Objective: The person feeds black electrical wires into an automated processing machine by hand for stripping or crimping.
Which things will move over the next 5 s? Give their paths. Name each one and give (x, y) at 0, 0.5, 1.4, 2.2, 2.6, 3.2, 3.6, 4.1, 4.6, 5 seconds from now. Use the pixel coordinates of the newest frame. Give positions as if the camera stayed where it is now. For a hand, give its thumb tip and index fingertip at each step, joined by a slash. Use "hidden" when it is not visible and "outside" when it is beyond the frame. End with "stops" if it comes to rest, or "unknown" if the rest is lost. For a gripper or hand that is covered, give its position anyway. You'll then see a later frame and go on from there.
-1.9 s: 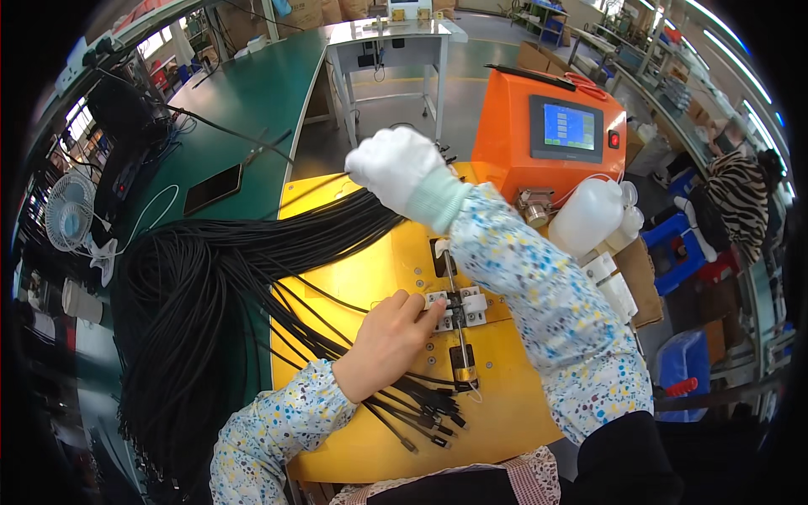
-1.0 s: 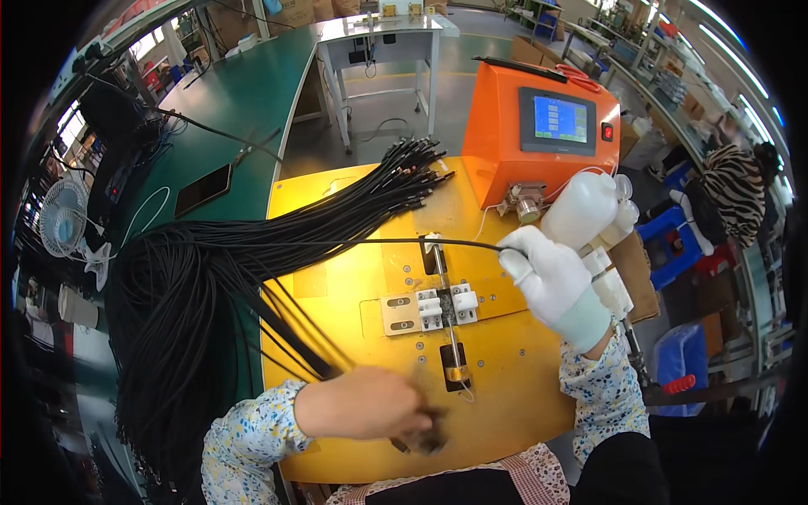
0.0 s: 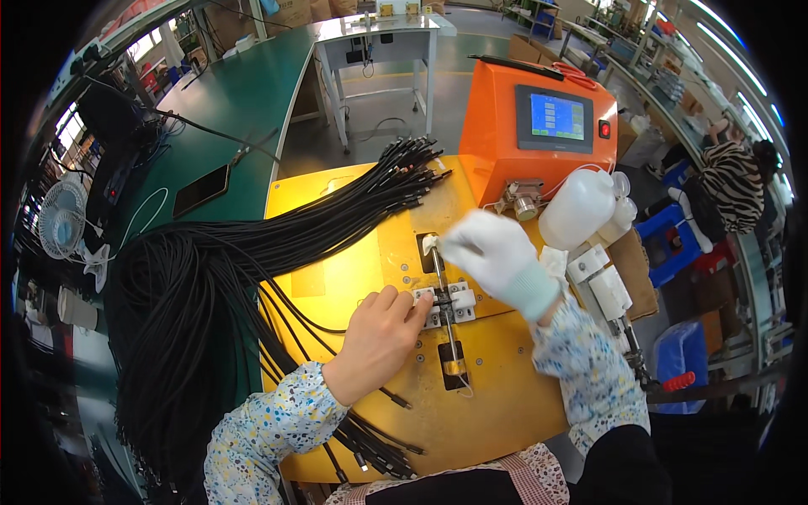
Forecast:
black cable: (321, 328) (317, 328) hidden (421, 375) (421, 375) (421, 375) (421, 375) hidden hidden hidden
black cable: hidden hidden (452, 294) (329, 326) (332, 325) (323, 324) (310, 328) hidden hidden hidden
black cable: hidden hidden hidden hidden hidden (415, 206) (401, 234) (334, 294) (337, 290) (328, 301)
left hand: (406, 325)/(426, 299) (411, 326)/(427, 297) (426, 364)/(441, 332) (410, 328)/(427, 300) (418, 320)/(423, 300) (405, 318)/(416, 296) (401, 336)/(411, 318) (431, 318)/(431, 311) (430, 315)/(431, 306) (411, 328)/(428, 299)
right hand: (450, 255)/(454, 248) (369, 208)/(367, 197) (466, 307)/(466, 295) (462, 303)/(464, 295) (427, 189)/(428, 190) (457, 209)/(455, 203) (469, 253)/(471, 240) (453, 310)/(455, 308) (452, 308)/(458, 306) (437, 234)/(447, 230)

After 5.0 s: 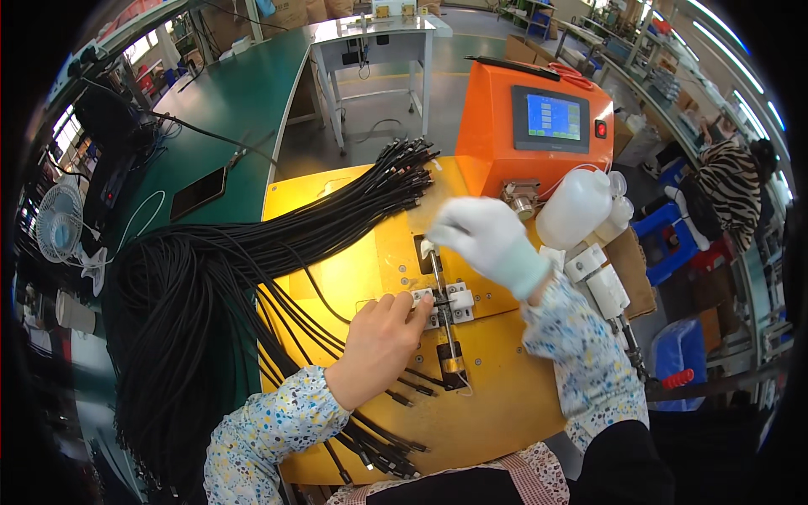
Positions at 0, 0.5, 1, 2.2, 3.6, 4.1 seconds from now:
black cable: hidden hidden (401, 216) (333, 296) hidden hidden
left hand: (408, 329)/(425, 300) (409, 330)/(427, 302) (399, 312)/(406, 293) (411, 326)/(419, 300) (416, 325)/(430, 309) (405, 327)/(431, 304)
right hand: (434, 235)/(443, 231) (364, 196)/(362, 191) (465, 215)/(461, 210) (394, 224)/(394, 211) (447, 315)/(449, 307) (458, 285)/(459, 275)

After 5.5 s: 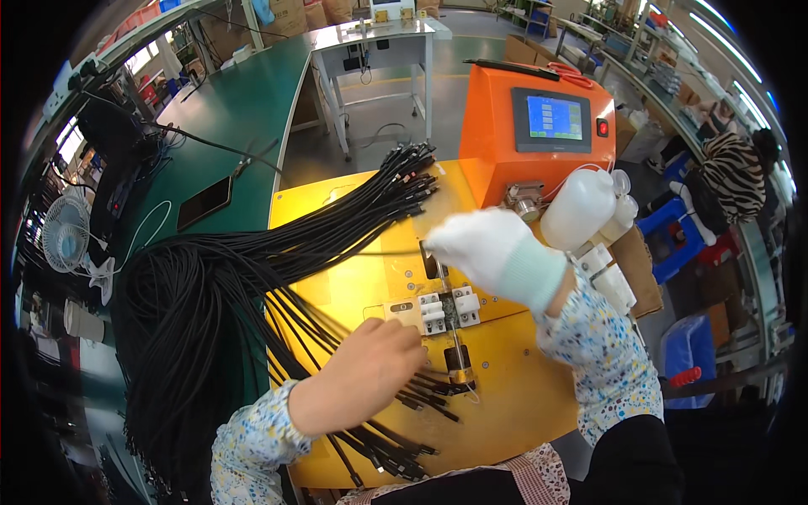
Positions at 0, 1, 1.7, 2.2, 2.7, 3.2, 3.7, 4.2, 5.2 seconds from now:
black cable: (376, 254) (338, 316) (336, 314) (328, 315) (322, 315) hidden hidden hidden hidden
black cable: hidden hidden hidden hidden (347, 211) (315, 313) (331, 319) (329, 332) (330, 340)
left hand: (405, 371)/(412, 360) (415, 334)/(436, 305) (417, 333)/(433, 303) (415, 321)/(424, 295) (405, 378)/(410, 357) (422, 334)/(422, 327) (435, 330)/(436, 319) (432, 327)/(430, 327) (415, 330)/(433, 305)
right hand: (450, 250)/(447, 246) (458, 309)/(462, 300) (383, 208)/(372, 201) (366, 210)/(365, 203) (390, 215)/(390, 213) (450, 331)/(442, 321) (468, 314)/(473, 314) (457, 318)/(461, 313) (382, 208)/(380, 197)

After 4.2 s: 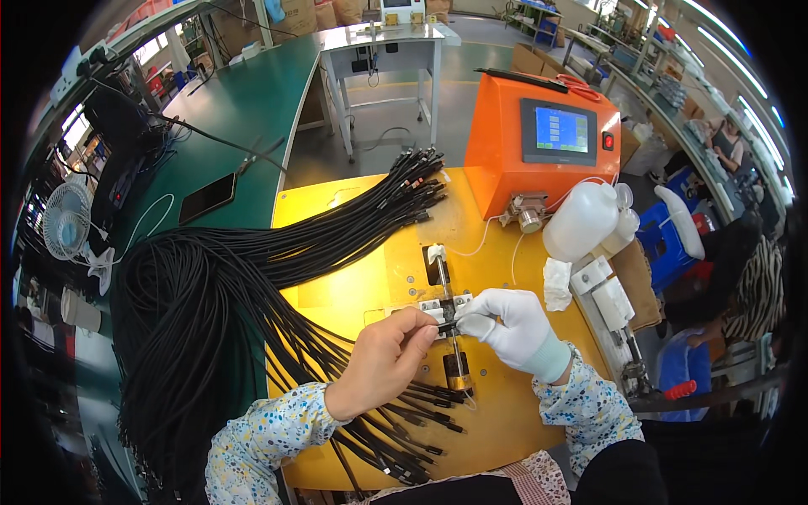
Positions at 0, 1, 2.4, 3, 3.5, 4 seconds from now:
left hand: (433, 333)/(431, 332) (415, 335)/(435, 310) (430, 336)/(432, 318) (425, 324)/(431, 307) (427, 326)/(429, 320) (417, 340)/(430, 308)
right hand: (458, 325)/(462, 319) (387, 211)/(385, 201) (450, 333)/(450, 322) (465, 313)/(467, 310) (460, 321)/(463, 319) (438, 273)/(440, 268)

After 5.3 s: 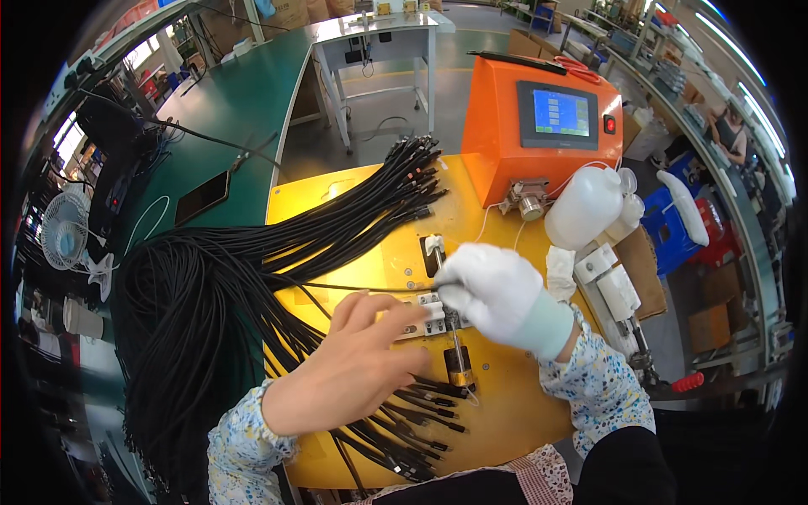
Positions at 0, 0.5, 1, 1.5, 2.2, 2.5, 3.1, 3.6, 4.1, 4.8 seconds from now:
black cable: (366, 289) (332, 310) (329, 318) (327, 312) (319, 303) hidden hidden hidden hidden hidden
black cable: hidden hidden hidden hidden (378, 236) (328, 313) (329, 317) (335, 318) (334, 317) (321, 311)
left hand: (404, 373)/(422, 353) (422, 336)/(428, 322) (411, 333)/(424, 304) (413, 333)/(429, 305) (399, 332)/(408, 319) (426, 336)/(431, 300) (432, 342)/(428, 342) (414, 335)/(430, 303) (412, 339)/(429, 302) (398, 323)/(406, 313)
right hand: (446, 296)/(448, 283) (449, 330)/(450, 321) (453, 258)/(455, 252) (390, 206)/(393, 205) (422, 222)/(433, 215) (439, 326)/(436, 312) (452, 324)/(452, 321) (446, 268)/(446, 261) (390, 190)/(390, 189) (432, 244)/(435, 232)

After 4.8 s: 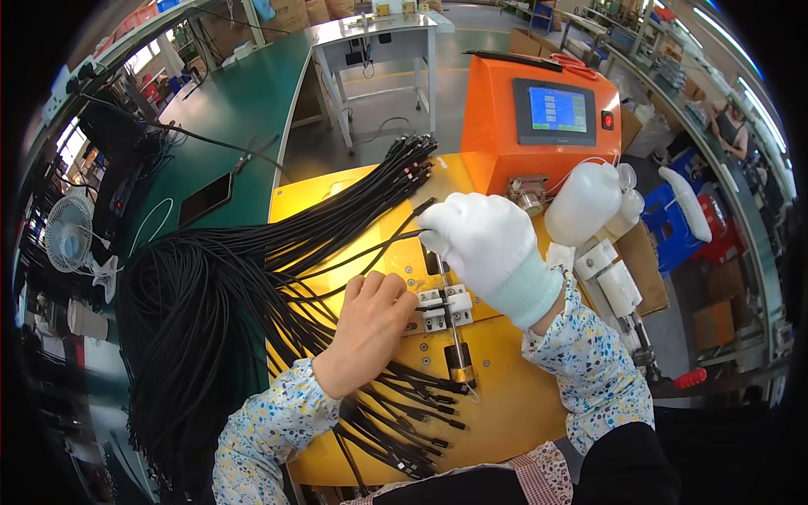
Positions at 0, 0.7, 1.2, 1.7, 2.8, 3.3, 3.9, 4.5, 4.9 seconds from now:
black cable: (366, 251) (336, 322) (343, 321) (343, 308) hidden hidden hidden hidden hidden
black cable: (379, 256) (379, 256) (379, 287) (337, 259) (331, 322) (328, 321) (332, 324) (325, 318) hidden
black cable: hidden hidden hidden hidden hidden hidden hidden (353, 200) (372, 246)
left hand: (399, 320)/(407, 310) (432, 331)/(429, 328) (416, 331)/(428, 295) (415, 328)/(425, 293) (430, 326)/(427, 325) (411, 322)/(427, 301) (410, 334)/(430, 298) (408, 323)/(421, 297) (436, 408)/(469, 358)
right hand: (431, 241)/(434, 230) (454, 315)/(454, 312) (436, 262)/(440, 262) (412, 196)/(411, 186) (462, 307)/(460, 307) (452, 307)/(460, 305) (380, 201)/(377, 183) (414, 181)/(405, 173) (493, 261)/(487, 246)

